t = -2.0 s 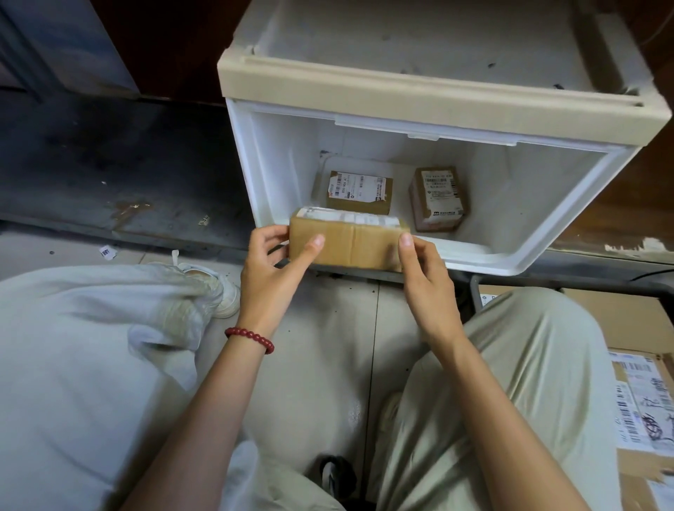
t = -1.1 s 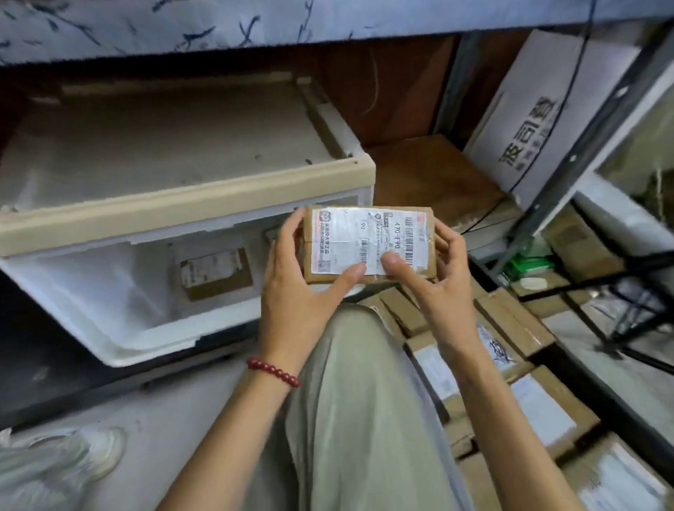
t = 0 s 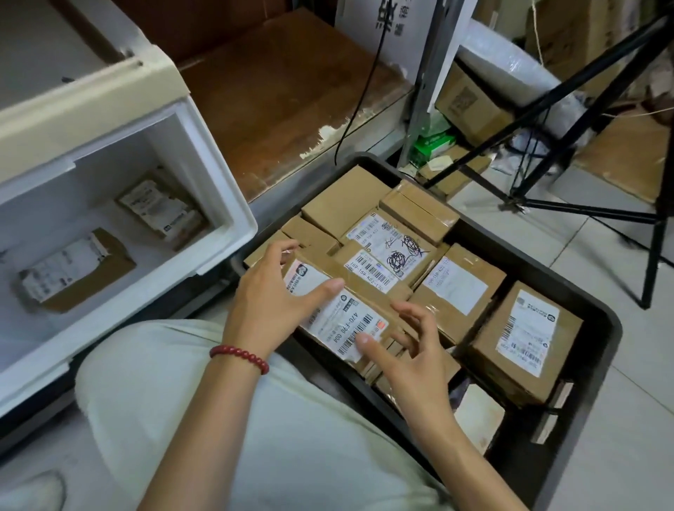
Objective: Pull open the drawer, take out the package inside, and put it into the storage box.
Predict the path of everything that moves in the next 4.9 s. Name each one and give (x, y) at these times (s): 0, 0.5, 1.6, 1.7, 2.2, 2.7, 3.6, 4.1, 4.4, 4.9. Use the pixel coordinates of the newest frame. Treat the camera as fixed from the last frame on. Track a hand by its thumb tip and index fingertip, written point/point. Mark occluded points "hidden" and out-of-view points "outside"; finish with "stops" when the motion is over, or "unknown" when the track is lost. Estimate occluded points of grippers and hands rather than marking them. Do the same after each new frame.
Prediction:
long brown parcel with white label: (337, 314) (342, 311) (340, 324) (340, 321) (340, 329) stops
flat brown parcel with white label: (77, 271) (77, 271) (77, 271) (77, 271) (77, 271) (77, 271) (87, 272) (70, 295) (74, 348) (68, 340)
left hand: (343, 282)/(302, 242) (338, 313)/(314, 258) (328, 315)/(308, 271) (329, 316)/(307, 266) (209, 254)/(185, 224) (70, 320)/(32, 301) (49, 290)/(15, 284) (4, 312)/outside outside outside
right hand: (359, 342)/(388, 308) (350, 349)/(369, 312) (347, 340)/(371, 320) (342, 334)/(370, 311) (260, 251)/(269, 222) (133, 272)/(139, 247) (81, 252)/(103, 247) (85, 278)/(121, 271) (94, 338)/(129, 322) (88, 344)/(99, 305)

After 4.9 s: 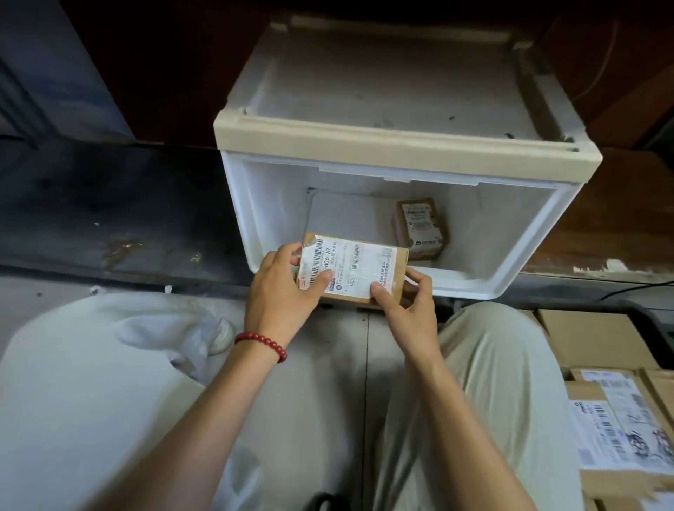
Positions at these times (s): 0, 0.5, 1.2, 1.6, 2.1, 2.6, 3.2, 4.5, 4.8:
flat brown parcel with white label: (353, 270) (342, 248) (346, 265) (343, 272) (353, 251) (601, 253) outside outside outside
left hand: (328, 268)/(305, 245) (320, 265)/(290, 235) (328, 256)/(296, 229) (323, 249)/(296, 232) (345, 253)/(301, 213) (592, 258)/(534, 185) outside outside outside
right hand: (374, 284)/(397, 267) (378, 296)/(390, 263) (399, 262)/(385, 274) (395, 263)/(384, 281) (398, 254)/(411, 247) outside outside outside outside

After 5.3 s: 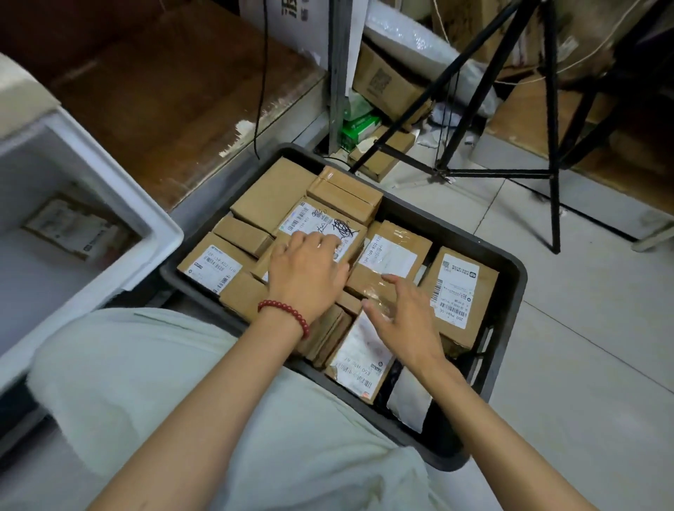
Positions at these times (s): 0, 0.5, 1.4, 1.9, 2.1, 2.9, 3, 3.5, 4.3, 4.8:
small brown parcel with red-printed tape: (79, 229) (79, 229) (74, 234) (65, 258) outside outside outside outside outside outside
left hand: (345, 256)/(338, 232) (75, 236)/(50, 224) (2, 313)/outside (2, 317)/outside outside outside outside outside outside outside
right hand: (363, 298)/(382, 272) (121, 244)/(139, 208) (65, 265)/(89, 212) (75, 284)/(74, 230) (13, 307)/(4, 244) outside outside outside outside outside

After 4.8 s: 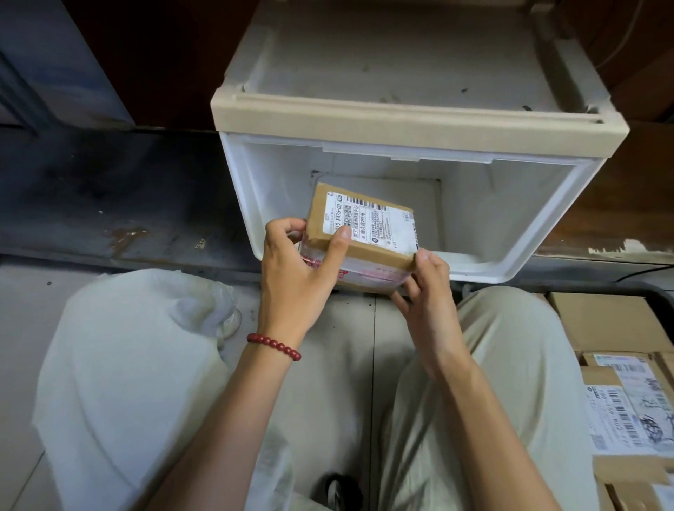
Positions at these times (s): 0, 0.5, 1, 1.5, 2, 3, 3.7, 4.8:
small brown parcel with red-printed tape: (360, 237) (458, 205) outside outside outside outside outside hidden
left hand: (344, 231)/(308, 224) (440, 224)/(381, 185) outside outside outside outside outside outside
right hand: (412, 249)/(404, 248) (510, 219)/(518, 193) outside outside outside outside outside outside

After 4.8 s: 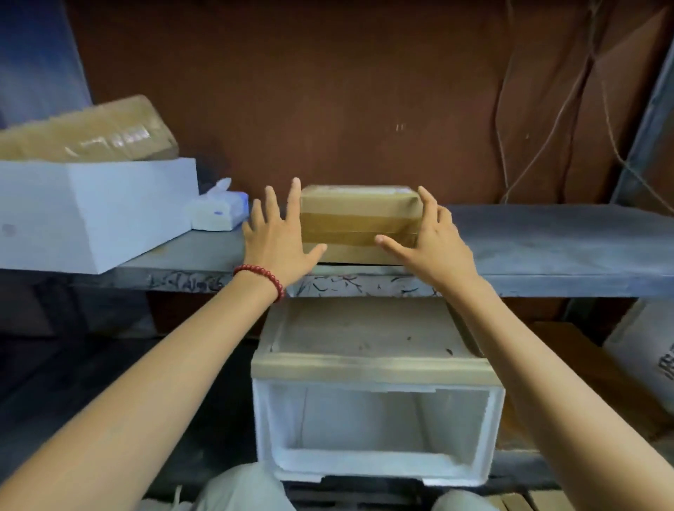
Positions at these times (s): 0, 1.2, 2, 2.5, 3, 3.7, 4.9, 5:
larger cardboard box with Chinese-character sticker: (360, 223) (388, 396) outside outside outside outside outside outside
left hand: (323, 241)/(294, 177) (348, 450)/(257, 408) outside outside outside outside outside outside
right hand: (376, 234)/(420, 184) (464, 432)/(502, 410) outside/(401, 510) outside outside outside outside outside

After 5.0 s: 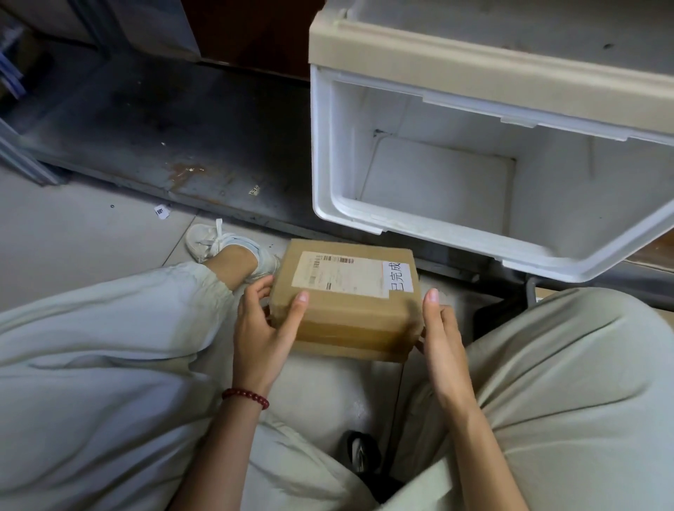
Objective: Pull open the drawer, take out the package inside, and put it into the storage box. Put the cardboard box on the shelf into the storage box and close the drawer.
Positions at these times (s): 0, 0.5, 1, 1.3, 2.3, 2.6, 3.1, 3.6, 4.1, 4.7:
larger cardboard box with Chinese-character sticker: (345, 299) (379, 257) hidden hidden outside outside outside outside hidden hidden
left hand: (304, 295)/(277, 275) (320, 285)/(278, 247) outside outside outside outside outside (566, 168)/(566, 101) (452, 139)/(457, 94) (450, 120)/(459, 103)
right hand: (434, 290)/(410, 308) (449, 288)/(463, 250) outside outside outside outside outside (615, 209)/(673, 155) (553, 161)/(569, 119) (565, 121)/(570, 121)

